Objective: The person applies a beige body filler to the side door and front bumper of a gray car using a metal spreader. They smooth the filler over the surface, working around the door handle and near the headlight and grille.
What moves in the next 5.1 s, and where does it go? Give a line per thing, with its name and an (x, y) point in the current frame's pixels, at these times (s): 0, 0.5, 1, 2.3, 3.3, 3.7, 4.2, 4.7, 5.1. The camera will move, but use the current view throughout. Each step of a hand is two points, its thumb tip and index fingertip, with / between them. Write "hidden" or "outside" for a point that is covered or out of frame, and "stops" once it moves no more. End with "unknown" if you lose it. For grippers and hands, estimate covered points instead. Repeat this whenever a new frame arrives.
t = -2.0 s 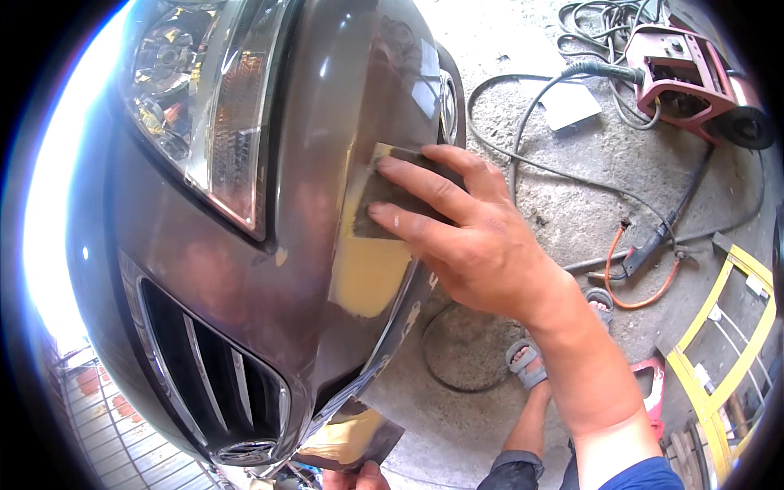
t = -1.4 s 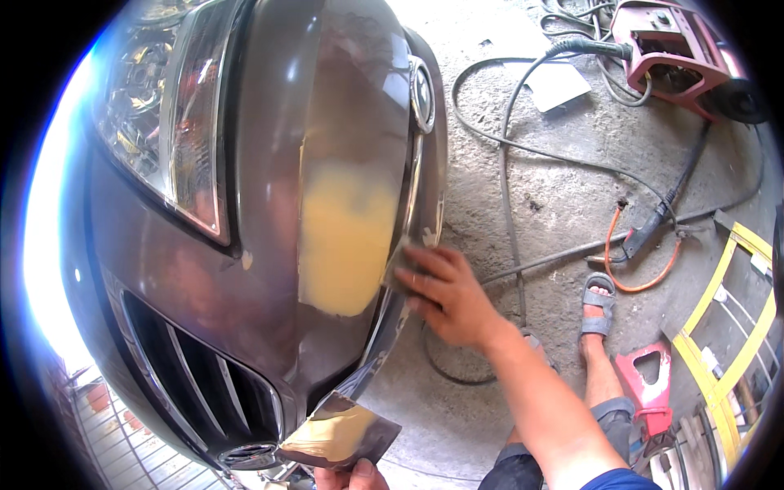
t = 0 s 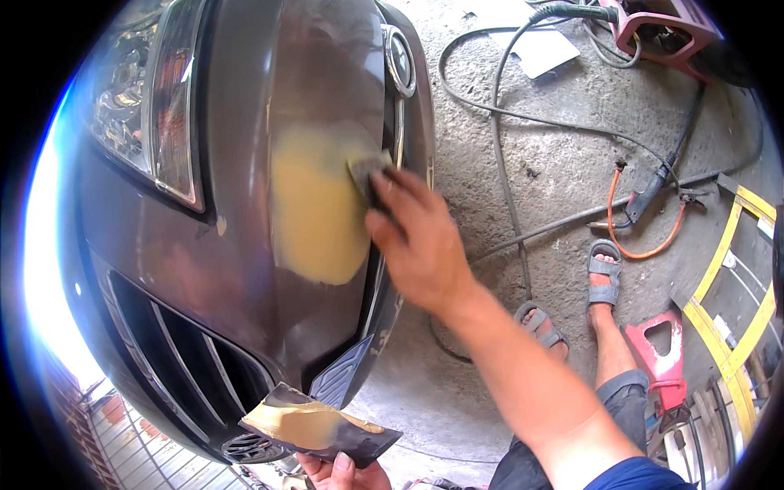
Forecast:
small metal spreader: (374, 184) (378, 379) (394, 232) (401, 387) (395, 259) (390, 256) (383, 274) (410, 280) (373, 261)
wide metal plate with beige filler: (318, 426) (326, 408) (316, 417) (308, 391) (314, 420) (317, 418) stops
left hand: (348, 462)/(297, 425) (342, 446)/(302, 410) (337, 452)/(295, 420) (341, 434)/(301, 411) (341, 447)/(300, 431) (342, 447)/(301, 428) (344, 444)/(301, 419) (335, 442)/(293, 412) (335, 443)/(296, 415)
right hand: (377, 220)/(383, 177) (412, 412)/(388, 381) (389, 252)/(389, 225) (420, 415)/(401, 398) (402, 289)/(380, 266) (398, 288)/(378, 262) (390, 308)/(373, 279) (414, 313)/(404, 279) (375, 292)/(369, 256)

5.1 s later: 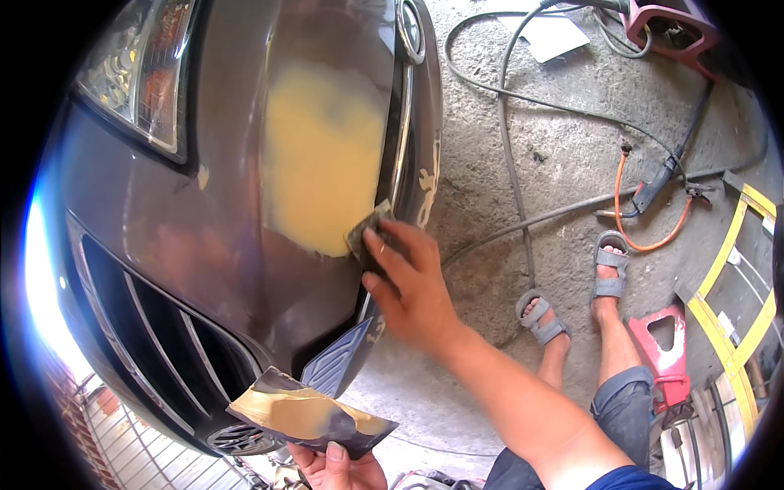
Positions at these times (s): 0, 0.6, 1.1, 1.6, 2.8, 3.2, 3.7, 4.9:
small metal spreader: (374, 241) (384, 239) (422, 327) (400, 270) (432, 408) (381, 459) (361, 408) (247, 352)
wide metal plate with beige filler: (310, 414) (311, 408) (305, 409) (305, 427) (305, 427) (279, 447) (291, 486) (207, 479)
left hand: (332, 448)/(287, 417) (331, 443)/(288, 414) (325, 443)/(282, 408) (327, 462)/(282, 429) (333, 472)/(284, 428) outside/(270, 464) outside outside/(196, 485)
right hand: (375, 277)/(370, 235) (385, 276)/(383, 232) (424, 351)/(409, 316) (397, 313)/(393, 273) (449, 452)/(426, 429) outside/(377, 487) (321, 393)/(334, 338) (214, 357)/(263, 315)

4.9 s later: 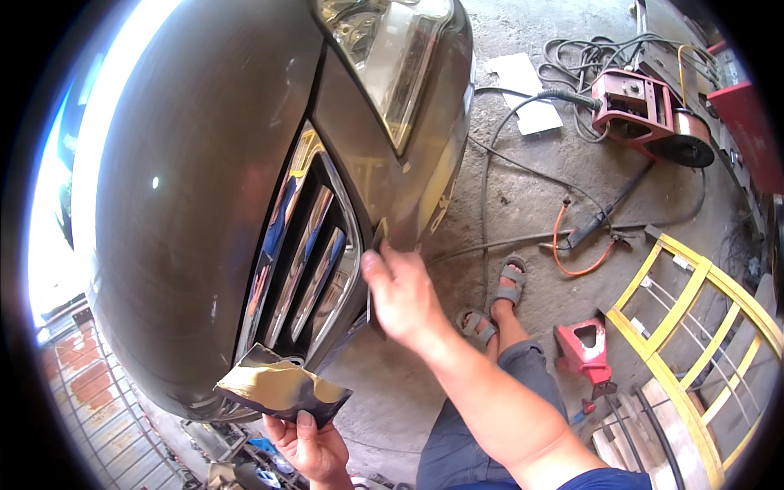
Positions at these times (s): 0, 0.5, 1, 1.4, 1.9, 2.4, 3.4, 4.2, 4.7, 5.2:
small metal spreader: (377, 263) (372, 250) (370, 250) (378, 255) (378, 265) (371, 346) (377, 255) (355, 256) (368, 259) (369, 274)
wide metal plate with beige filler: (282, 387) (261, 366) (242, 323) (239, 301) (239, 295) (284, 294) (265, 303) (260, 303) stops
left hand: (303, 420)/(265, 397) (283, 406)/(241, 379) (259, 367)/(222, 330) (253, 347)/(219, 303) (249, 344)/(217, 298) (282, 339)/(266, 288) (270, 347)/(247, 297) (265, 349)/(241, 298) stops
right hand: (368, 258)/(381, 247) (369, 254)/(381, 240) (363, 260)/(383, 240) (377, 260)/(392, 249) (375, 268)/(383, 259) (363, 389)/(357, 345) (375, 259)/(391, 252) (353, 269)/(377, 251) (362, 263)/(381, 255) (364, 279)/(375, 267)

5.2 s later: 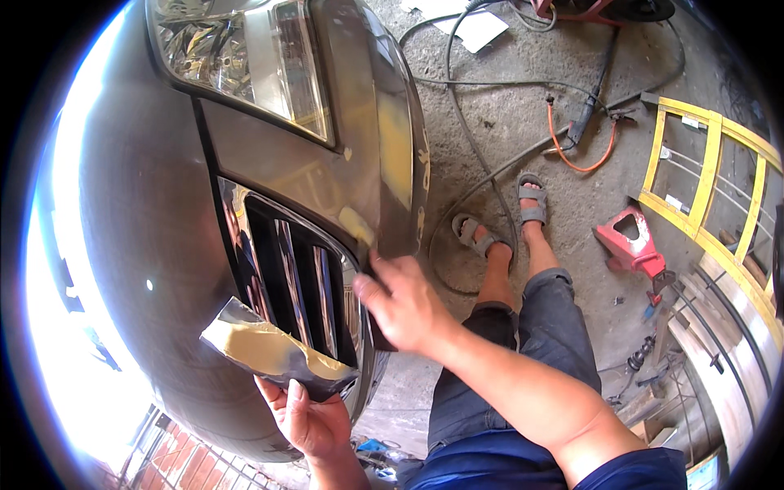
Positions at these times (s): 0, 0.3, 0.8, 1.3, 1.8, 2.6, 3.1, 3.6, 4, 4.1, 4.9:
small metal spreader: (369, 272) (381, 325) (396, 316) (405, 207) (387, 149) (385, 136) (398, 203) (444, 237) (432, 226) (437, 235) (336, 196)
wide metal plate with beige filler: (276, 350) (295, 341) (298, 324) (290, 337) (302, 337) (327, 325) (329, 317) (307, 303) (244, 306) (232, 304) (207, 302)
left hand: (297, 391)/(257, 355) (313, 380)/(281, 337) (332, 371)/(291, 341) (322, 380)/(274, 359) (329, 376)/(285, 345) (357, 365)/(310, 335) (357, 354)/(310, 322) (353, 348)/(295, 318) (278, 351)/(225, 332) (267, 352)/(214, 330) (231, 341)/(184, 307)
right hand: (362, 283)/(375, 260) (402, 366)/(378, 319) (416, 365)/(401, 333) (407, 229)/(412, 191) (418, 176)/(381, 156) (407, 166)/(372, 154) (441, 247)/(396, 214) (475, 289)/(445, 250) (437, 227)/(424, 215) (418, 204)/(410, 203) (319, 203)/(347, 191)

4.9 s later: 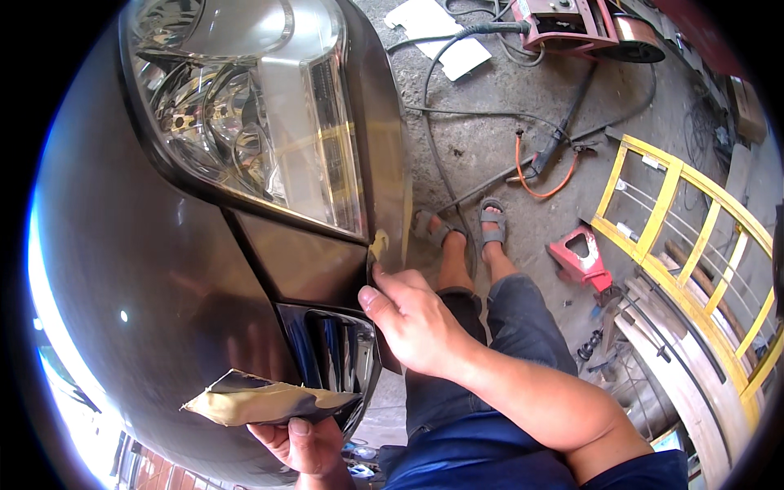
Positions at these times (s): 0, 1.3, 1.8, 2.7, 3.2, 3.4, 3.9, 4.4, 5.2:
small metal spreader: (374, 284) (367, 296) (375, 308) (377, 295) (426, 336) (415, 269) (403, 237) (423, 223) (431, 205)
wide metal plate with beige filler: (267, 401) (283, 401) (284, 401) (290, 400) (308, 396) (324, 410) (361, 413) (366, 411) (373, 402)
left hand: (300, 428)/(249, 415) (314, 429)/(266, 418) (314, 429)/(267, 419) (321, 431)/(272, 418) (346, 434)/(289, 404) (362, 440)/(305, 420) (393, 433)/(344, 419) (398, 431)/(349, 420) (411, 423)/(358, 412)
right hand: (367, 299)/(376, 272) (370, 311)/(372, 273) (379, 318)/(381, 282) (372, 308)/(373, 279) (452, 365)/(431, 342) (441, 293)/(416, 280) (410, 271)/(394, 268) (425, 259)/(410, 251) (436, 240)/(413, 229)

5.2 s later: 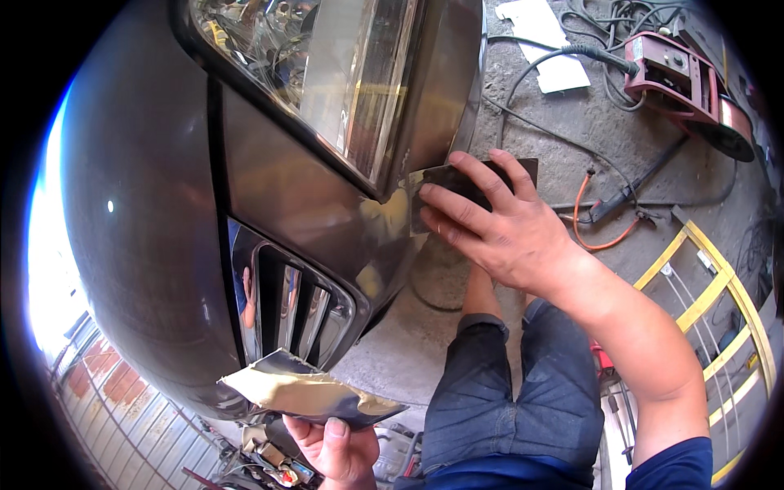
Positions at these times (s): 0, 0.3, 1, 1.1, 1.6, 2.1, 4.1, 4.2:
small metal spreader: (472, 194) (441, 366) (466, 269) (438, 330) (447, 271) (475, 239) (453, 313) (461, 309)
wide metal plate with beige filler: (309, 391) (329, 365) (300, 365) (313, 353) (281, 380) (291, 379) (285, 379) (284, 377)
left hand: (340, 432)/(286, 394) (357, 415)/(304, 370) (329, 414)/(276, 362) (336, 407)/(286, 353) (313, 427)/(254, 384) (320, 425)/(268, 379) (321, 433)/(256, 382) (320, 432)/(255, 381)
right hand: (462, 237)/(440, 213) (475, 398)/(438, 358) (488, 317)/(453, 247) (466, 386)/(428, 318) (484, 306)/(454, 259) (491, 267)/(480, 216) (467, 370)/(448, 291) (464, 353)/(447, 283)

